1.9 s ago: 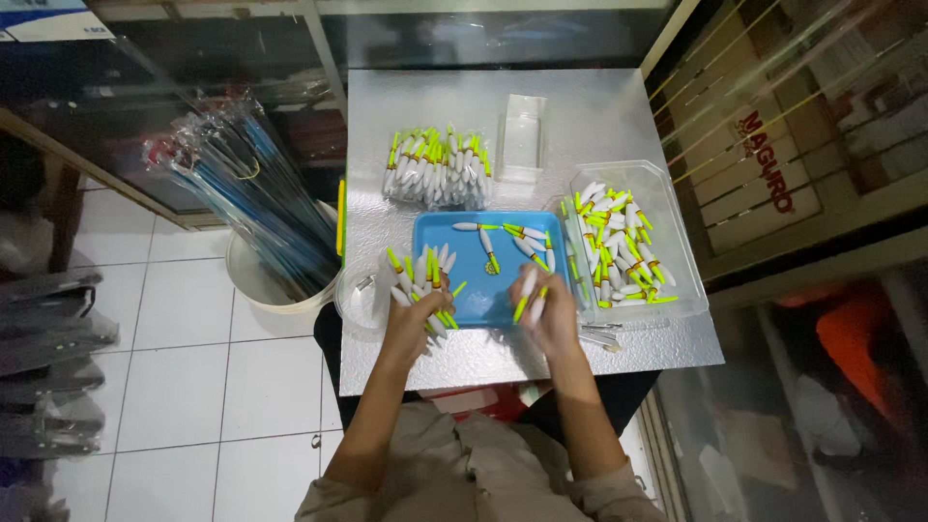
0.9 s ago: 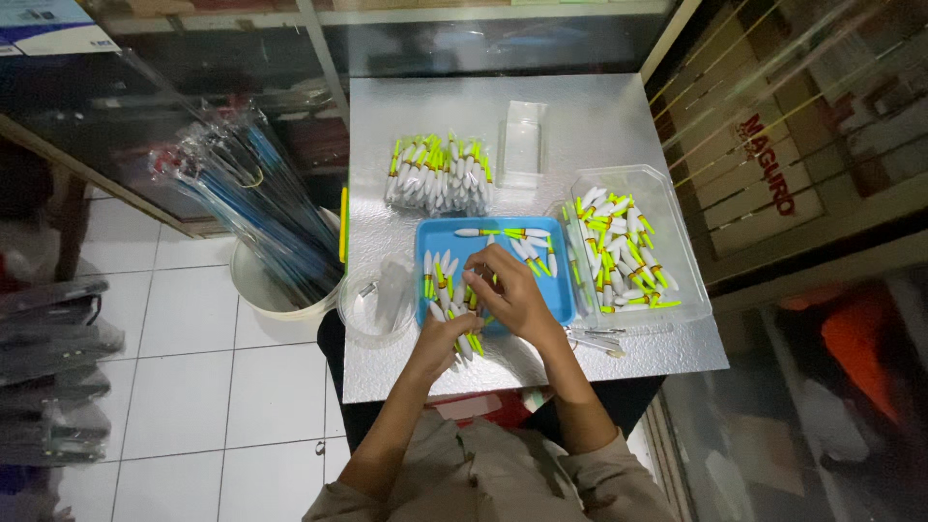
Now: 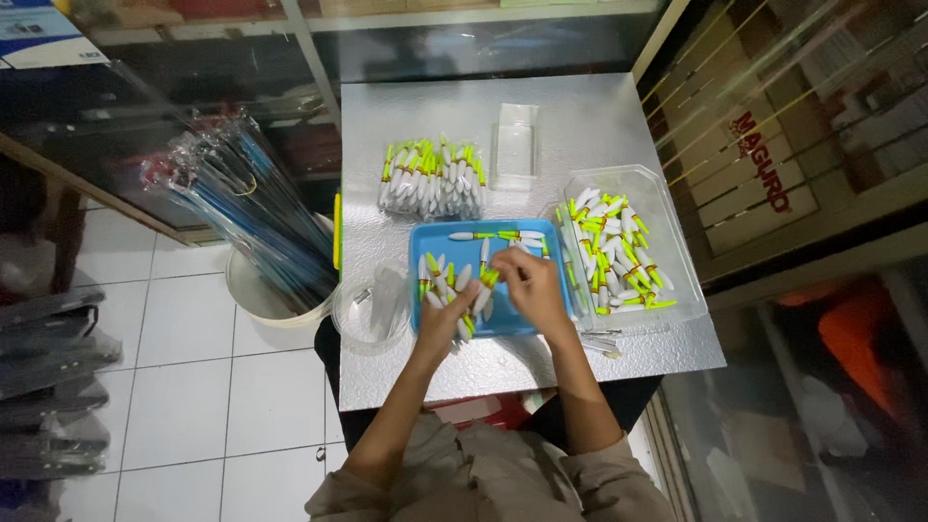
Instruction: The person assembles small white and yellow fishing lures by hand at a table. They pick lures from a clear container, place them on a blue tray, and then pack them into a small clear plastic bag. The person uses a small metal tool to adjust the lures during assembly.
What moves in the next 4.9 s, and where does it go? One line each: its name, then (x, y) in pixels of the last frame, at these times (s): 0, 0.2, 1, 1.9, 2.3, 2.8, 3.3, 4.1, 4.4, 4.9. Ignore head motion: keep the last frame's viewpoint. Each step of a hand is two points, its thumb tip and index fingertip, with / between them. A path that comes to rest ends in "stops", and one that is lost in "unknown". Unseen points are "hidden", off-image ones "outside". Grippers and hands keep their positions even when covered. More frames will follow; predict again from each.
bunch of white and yellow lures: (452, 294) (436, 292) (459, 305) (463, 312) (450, 308) (450, 297) (442, 292) (436, 289) (434, 289) (448, 292)
left hand: (481, 277)/(472, 285) (460, 274)/(452, 287) (487, 287)/(476, 296) (492, 299)/(481, 309) (471, 280)/(461, 296) (459, 269)/(456, 285) (449, 268)/(451, 283) (426, 261)/(439, 275) (421, 261)/(434, 276) (441, 267)/(449, 273)
right hand: (492, 258)/(485, 264) (537, 238)/(527, 246) (472, 271)/(472, 269) (533, 214)/(529, 223) (528, 250)/(531, 223) (478, 286)/(475, 296) (543, 266)/(535, 266) (511, 275)/(508, 275) (541, 261)/(522, 258) (478, 301)/(477, 287)

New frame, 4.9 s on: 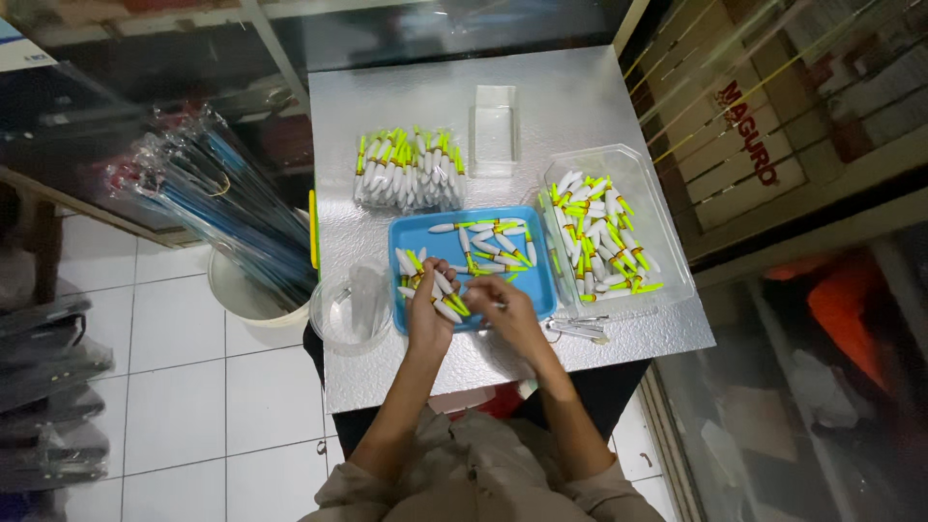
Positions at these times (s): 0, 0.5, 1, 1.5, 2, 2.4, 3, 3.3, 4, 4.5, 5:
bunch of white and yellow lures: (435, 287) (433, 289) (422, 283) (546, 255) hidden hidden hidden hidden hidden hidden hidden
small clear plastic bag: hidden hidden hidden hidden hidden hidden hidden hidden (397, 309) (390, 311) (424, 304)
left hand: (427, 261)/(435, 268) (425, 263)/(440, 260) (414, 260)/(431, 262) (563, 263)/(566, 265) (622, 261)/(627, 223) (679, 302)/(666, 218) (479, 332)/(484, 314) (385, 320)/(375, 289) (392, 321)/(393, 305) (396, 311)/(393, 297) (394, 310)/(400, 302)
right hand: (466, 296)/(464, 281) (460, 302)/(468, 292) (504, 279)/(520, 254) (597, 351)/(587, 341) (646, 365)/(636, 354) (648, 370)/(636, 357) (540, 340)/(538, 335) (407, 279)/(411, 270) (406, 306)/(397, 289) (402, 292)/(394, 296) (467, 283)/(465, 288)

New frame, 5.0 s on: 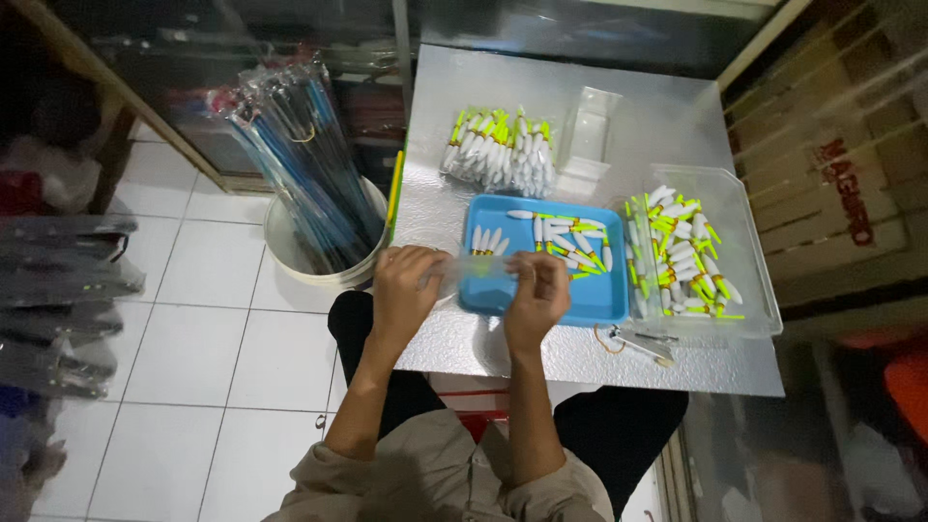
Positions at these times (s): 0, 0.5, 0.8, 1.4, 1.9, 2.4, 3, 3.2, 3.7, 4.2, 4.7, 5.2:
small clear plastic bag: (476, 267) (560, 278) (550, 292) (555, 310) (564, 306) (560, 296) (558, 303) (554, 304) (548, 298) (552, 316) (528, 309) (541, 318)
left hand: (441, 268)/(451, 260) (468, 268)/(434, 211) (560, 313)/(555, 271) (527, 308)/(511, 310) (501, 301)/(485, 275) (582, 321)/(574, 314) (539, 300)/(539, 302) (529, 292)/(529, 286) (532, 310)/(526, 292) (532, 316)/(524, 287) (522, 318)/(512, 299) (535, 307)/(528, 287)
right hand: (525, 254)/(522, 258) (594, 287)/(593, 279) (561, 303)/(560, 295) (599, 299)/(591, 300) (604, 302)/(611, 301) (568, 301)/(572, 306) (592, 304)/(588, 284) (589, 310)/(588, 280) (560, 307)/(553, 316) (587, 292)/(578, 307) (542, 304)/(539, 292) (566, 323)/(559, 335)

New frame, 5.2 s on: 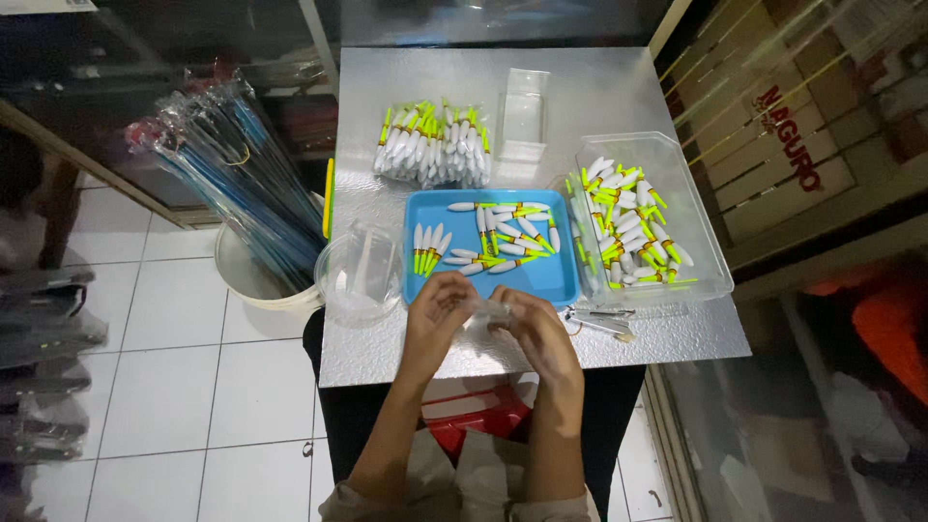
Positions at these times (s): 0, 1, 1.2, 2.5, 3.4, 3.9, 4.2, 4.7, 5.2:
small clear plastic bag: (483, 310) (470, 295) (463, 294) (452, 274) (463, 284) (447, 284) (456, 285) (460, 288) (462, 294)
white and yellow lure: (509, 265) (509, 265) (509, 265) (511, 253) (482, 291) (456, 299) (474, 300) (476, 301) (463, 311)
white and yellow lure: hidden hidden hidden hidden (527, 248) (528, 264) (507, 265) (509, 267) (469, 283)
left hand: (476, 299)/(468, 280) (458, 309)/(473, 290) (445, 305)/(445, 268) (447, 286)/(446, 272) (473, 293)/(457, 267) (443, 291)/(437, 269) (462, 297)/(449, 269) (473, 303)/(455, 275) (476, 306)/(455, 283)
right hand: (507, 311)/(502, 325) (478, 309)/(469, 293) (470, 310)/(472, 285) (519, 259)/(515, 253) (496, 292)/(496, 288) (544, 295)/(541, 265) (516, 274)/(504, 266) (521, 275)/(508, 273) (491, 301)/(472, 288)

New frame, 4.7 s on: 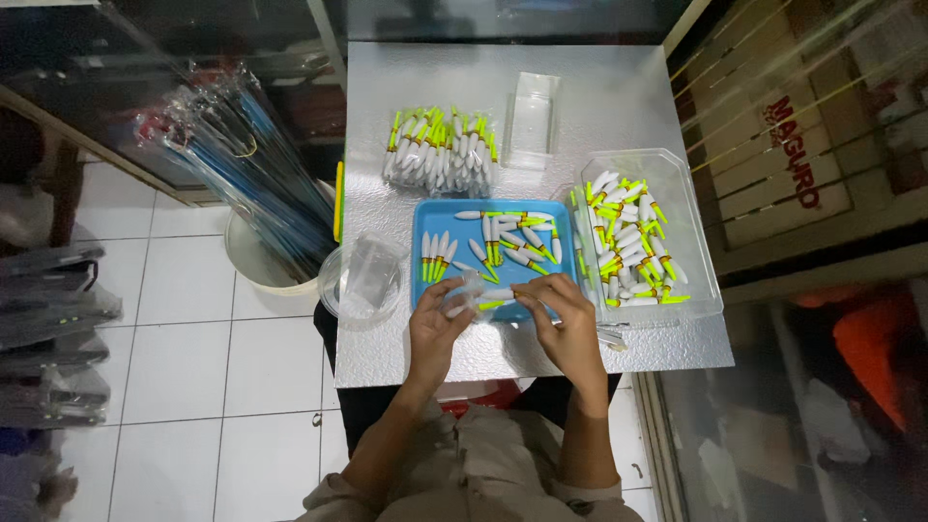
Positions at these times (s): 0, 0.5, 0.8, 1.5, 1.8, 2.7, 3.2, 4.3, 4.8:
small clear plastic bag: (463, 296) (464, 305) (471, 307) (475, 310) (454, 309) (468, 311) (466, 315) (458, 308) (468, 312)
white and yellow lure: (477, 307) (464, 315) (465, 315) (467, 315) (468, 315) (481, 321) (476, 332) (468, 321) (480, 325)
white and yellow lure: (509, 293) (472, 305) (482, 306) (483, 306) (468, 303) hidden hidden (472, 308) (484, 312)
white and yellow lure: (523, 261) (523, 261) (523, 261) (523, 261) (521, 257) (499, 303) (477, 305) (465, 299) (475, 305)
white and yellow lure: hidden hidden hidden hidden hidden (533, 270) (533, 270) (533, 274) (500, 291)
left hand: (474, 311)/(457, 283) (477, 313)/(458, 290) (471, 305)/(467, 292) (477, 315)/(477, 301) (455, 300)/(456, 295) (465, 302)/(467, 293) (465, 308)/(469, 297) (443, 297)/(451, 294) (459, 300)/(466, 297)
right hand: (520, 295)/(508, 294) (491, 318)/(474, 305) (496, 314)/(483, 313) (503, 315)/(490, 311) (526, 273)/(534, 265) (512, 307)/(505, 304) (483, 309)/(476, 305) (545, 290)/(543, 281) (524, 300)/(505, 288)

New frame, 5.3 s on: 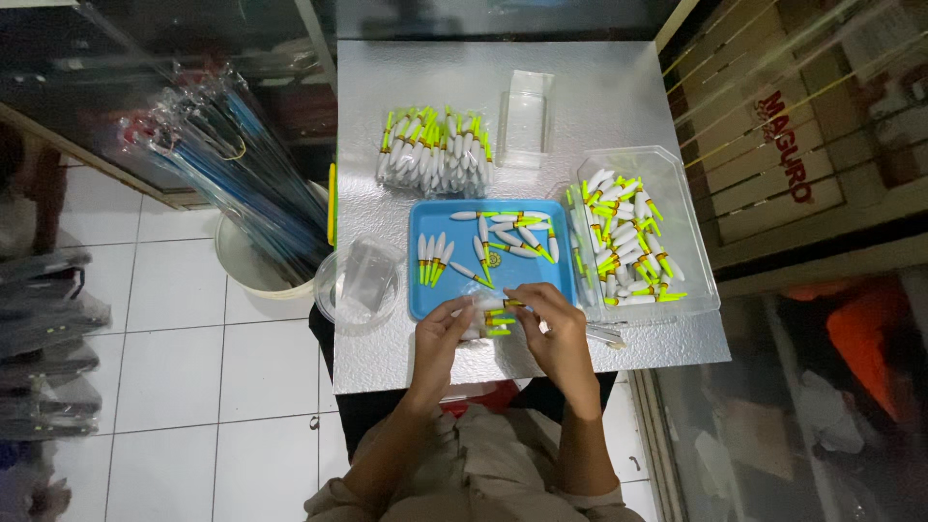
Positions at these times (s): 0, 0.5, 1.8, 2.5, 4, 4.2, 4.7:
small clear plastic bag: (473, 318) (478, 320) (453, 308) (466, 320) (452, 308) (453, 309) (458, 313)
white and yellow lure: (484, 334) (484, 336) (460, 326) (473, 341) (459, 326) stops
white and yellow lure: (487, 323) (484, 326) (464, 314) (476, 329) (462, 313) stops
white and yellow lure: (480, 315) (482, 316) (460, 305) (474, 320) (457, 303) stops
white and yellow lure: (500, 303) (490, 306) (454, 297) (471, 312) (453, 296) (454, 297) (459, 302)
white and yellow lure: (470, 274) (470, 274) (488, 284) (475, 300) (450, 289) (453, 290) (459, 295)
white and yellow lure: (481, 257) (481, 257) (481, 257) (481, 257) (482, 253) (493, 272) (492, 285)
left hand: (472, 305)/(473, 292) (474, 311)/(477, 299) (439, 294)/(442, 288) (457, 302)/(465, 294) (431, 290)/(440, 282) (432, 289)/(441, 279) (440, 291)/(450, 285)
right hand: (512, 307)/(501, 297) (492, 310)/(493, 297) (514, 287)/(507, 282) (488, 296)/(480, 296) (495, 269)/(499, 266) (513, 277)/(509, 271) (515, 281)/(506, 284)

